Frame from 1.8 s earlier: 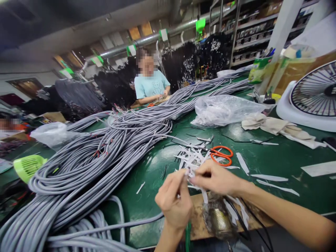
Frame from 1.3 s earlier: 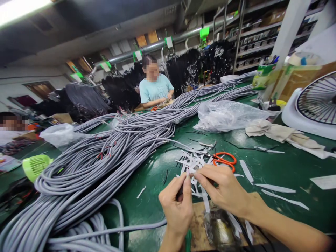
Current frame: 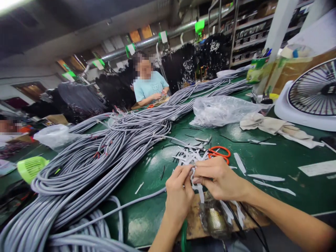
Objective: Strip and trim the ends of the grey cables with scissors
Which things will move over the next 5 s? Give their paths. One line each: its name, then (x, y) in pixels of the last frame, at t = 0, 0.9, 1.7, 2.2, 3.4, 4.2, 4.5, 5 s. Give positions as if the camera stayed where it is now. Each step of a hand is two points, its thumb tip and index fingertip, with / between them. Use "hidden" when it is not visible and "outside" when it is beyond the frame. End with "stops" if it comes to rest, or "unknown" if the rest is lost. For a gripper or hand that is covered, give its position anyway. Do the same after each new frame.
orange-handled scissors: (216, 153) (214, 155) (212, 181) (199, 171) (196, 172) (202, 183) (203, 183) (212, 157)
grey cable: (147, 197) (140, 214) (145, 208) (142, 208) (138, 206) (136, 204) (136, 205) (130, 231)
left hand: (188, 175)/(197, 169) (180, 175)/(181, 166) (186, 190)/(198, 201) (184, 180)/(180, 168) (177, 175)/(177, 174) (178, 186)/(187, 191) (178, 178)/(172, 172) unknown
right hand: (195, 174)/(199, 184) (220, 155)/(218, 154) (200, 187)/(217, 180) (186, 177)/(195, 175) (184, 172)/(192, 172) (206, 179)/(204, 183) (209, 180)/(206, 186) (210, 155)/(215, 159)

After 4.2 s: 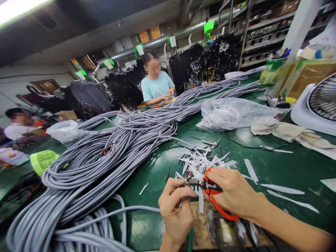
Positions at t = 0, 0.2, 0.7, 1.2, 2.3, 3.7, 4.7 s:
orange-handled scissors: (213, 190) (213, 191) (222, 162) hidden (240, 159) stops
grey cable: (143, 208) (143, 208) (136, 235) outside hidden hidden hidden
grey cable: hidden hidden hidden hidden (115, 205) (120, 219) (124, 223)
left hand: (186, 191)/(197, 198) (187, 183)/(180, 175) unknown
right hand: (216, 185)/(214, 190) (219, 187)/(216, 194) (220, 160)/(225, 164) (228, 156)/(226, 156) (212, 174)/(205, 175) (178, 181)/(176, 176) (176, 179)/(178, 188)

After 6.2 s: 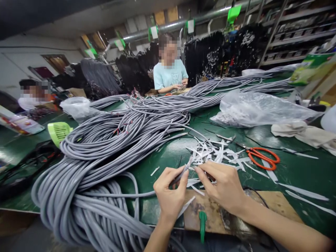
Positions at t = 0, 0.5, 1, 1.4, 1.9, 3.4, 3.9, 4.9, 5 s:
small dark stripping blade: (209, 177) (209, 174) (210, 178) (210, 178) (210, 179) (202, 168) (202, 167) (208, 164) (207, 166)
left hand: (186, 173)/(188, 169) (189, 175)/(192, 171) (186, 174)/(187, 172) (189, 176)/(194, 170) (178, 174)/(185, 176) (183, 171)/(186, 169) (187, 172)/(189, 174) (191, 169)/(193, 166) (188, 168)/(190, 167)
right hand: (198, 169)/(197, 174) (196, 171)/(202, 185) (198, 171)/(200, 180) (197, 173)/(200, 185) (197, 170)/(199, 179) (191, 168)/(187, 170) (191, 165)/(188, 168) (195, 162)/(194, 168) (194, 165)/(193, 170)

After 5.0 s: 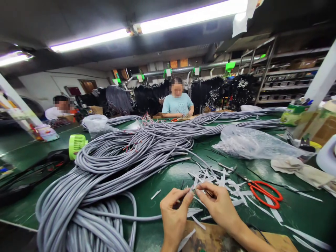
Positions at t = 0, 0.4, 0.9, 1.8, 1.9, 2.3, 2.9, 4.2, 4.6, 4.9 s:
grey cable: (148, 218) (145, 221) (145, 221) (147, 218) (146, 218) (150, 215) (155, 216) (155, 212) (157, 214) (159, 212)
small dark stripping blade: (209, 193) (207, 195) (205, 196) (202, 198) (201, 199) (205, 198) (209, 194) (211, 206) (230, 179) (214, 197)
left hand: (191, 193)/(193, 192) (185, 188)/(186, 198) (187, 190)/(189, 200) (186, 196)/(178, 196) (185, 194)/(178, 193) (188, 196)/(183, 192) (195, 208)/(199, 211) (188, 199)/(192, 196) (195, 207)/(200, 206) (197, 213)/(205, 205)
right hand: (197, 190)/(195, 196) (195, 194)/(194, 197) (185, 207)/(184, 206) (187, 197)/(193, 207) (189, 198)/(193, 210) (193, 196)/(198, 207) (194, 192)/(200, 204) (197, 202)/(203, 216) (217, 173)/(216, 182) (206, 196)/(208, 205)

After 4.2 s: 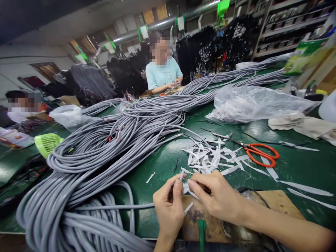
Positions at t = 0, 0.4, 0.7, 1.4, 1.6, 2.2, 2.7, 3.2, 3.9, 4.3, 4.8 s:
orange-handled scissors: (258, 153) (258, 153) (258, 153) (258, 153) (258, 153) (254, 152) (209, 166) (193, 170) (188, 174) (193, 174) (188, 170)
grey cable: (141, 206) (144, 207) (148, 203) (144, 207) (144, 208) (143, 212) (125, 218) (126, 217) (125, 218) (124, 218) (131, 216)
small dark stripping blade: (204, 188) (226, 153) (208, 175) (202, 184) (200, 188) (210, 186) hidden hidden hidden hidden hidden
left hand: (179, 181)/(185, 176) (188, 189)/(194, 185) (192, 192)/(200, 183) (184, 188)/(192, 176) (182, 187)/(191, 176) (183, 184)/(184, 172) (166, 172)/(171, 168) (167, 176)/(173, 171) (168, 180)/(170, 174) (170, 182)/(172, 177) (175, 179)/(174, 172)
right hand: (190, 184)/(198, 197) (210, 148)/(210, 158) (199, 174)/(203, 182) (193, 184)/(202, 195) (190, 189)/(204, 200) (267, 157)/(262, 156) (203, 169)/(204, 159) (194, 168)/(191, 169) (186, 174)/(185, 168) (192, 171)/(194, 175) (176, 167)/(181, 168)

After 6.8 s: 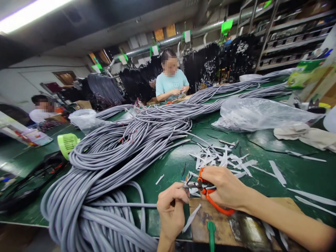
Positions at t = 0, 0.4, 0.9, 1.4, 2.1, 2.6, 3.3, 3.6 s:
orange-handled scissors: (207, 188) (209, 189) (225, 160) (249, 160) stops
grey cable: (145, 205) (146, 206) (151, 212) outside (197, 232) stops
grey cable: hidden hidden hidden hidden (160, 162) (155, 191) (168, 198) (168, 202)
left hand: (182, 193)/(186, 207) (183, 193)/(187, 208) (190, 188)/(188, 182) outside (150, 171)/(149, 175) (206, 166)/(208, 156) (210, 177)/(214, 170) (208, 176)/(211, 171)
right hand: (208, 188)/(207, 189) (212, 185)/(211, 191) (221, 157)/(226, 162) (228, 185)/(226, 191) (223, 185)/(214, 186) (218, 163)/(221, 168) (211, 167)/(212, 169) (220, 154)/(217, 158)

